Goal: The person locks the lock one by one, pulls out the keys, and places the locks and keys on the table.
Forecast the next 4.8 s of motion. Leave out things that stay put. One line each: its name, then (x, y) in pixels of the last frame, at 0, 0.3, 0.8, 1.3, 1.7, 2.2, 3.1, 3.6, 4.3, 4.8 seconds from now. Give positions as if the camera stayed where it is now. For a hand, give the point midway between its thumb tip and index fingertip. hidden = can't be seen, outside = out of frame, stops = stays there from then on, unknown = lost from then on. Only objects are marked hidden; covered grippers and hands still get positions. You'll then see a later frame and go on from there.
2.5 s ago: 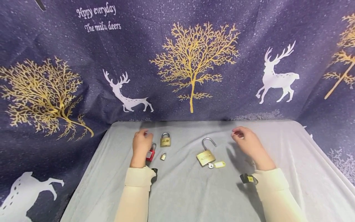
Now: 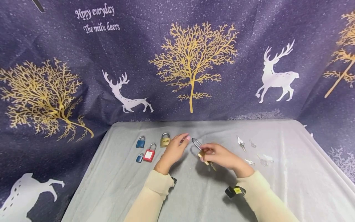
large brass padlock: (203, 155) (205, 156) (209, 150) (205, 151) (204, 144) (203, 144) (202, 146) stops
silver key with yellow tag: (213, 166) (211, 168) (219, 162) (217, 160) (215, 155) (216, 152) (213, 152) stops
left hand: (189, 136) (191, 137) (191, 143) (192, 145) (189, 139) stops
right hand: (200, 154) (201, 153) (204, 147) (201, 148) (201, 143) (201, 140) (199, 142) (197, 143) (198, 142) (198, 140)

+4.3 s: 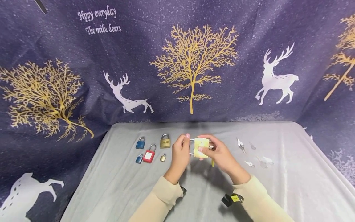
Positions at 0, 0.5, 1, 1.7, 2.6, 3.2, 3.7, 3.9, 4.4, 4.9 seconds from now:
large brass padlock: (201, 147) (201, 147) (199, 145) (195, 143) (193, 143) (187, 142) (174, 138) (171, 137) (161, 133) (165, 142)
silver key with yellow tag: (212, 153) (211, 154) (211, 146) (209, 148) (208, 146) (213, 138) (216, 134) (218, 132) (221, 131) (226, 129)
left hand: (188, 141) (187, 139) (185, 138) (182, 136) (179, 134) (178, 132) (172, 131) (169, 129) (158, 124) (163, 130)
right hand: (198, 144) (198, 141) (203, 141) (205, 144) (204, 143) (210, 136) (215, 134) (217, 133) (220, 132) (224, 129)

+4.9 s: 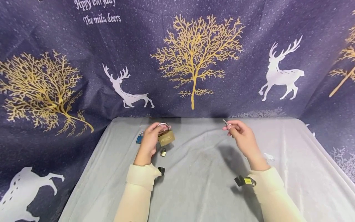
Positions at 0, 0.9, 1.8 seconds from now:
large brass padlock: (166, 138) (179, 158) (179, 157)
silver key with yellow tag: (228, 126) (236, 123) (257, 128)
left hand: (164, 126) (181, 143) (182, 142)
right hand: (226, 125) (235, 123) (257, 125)

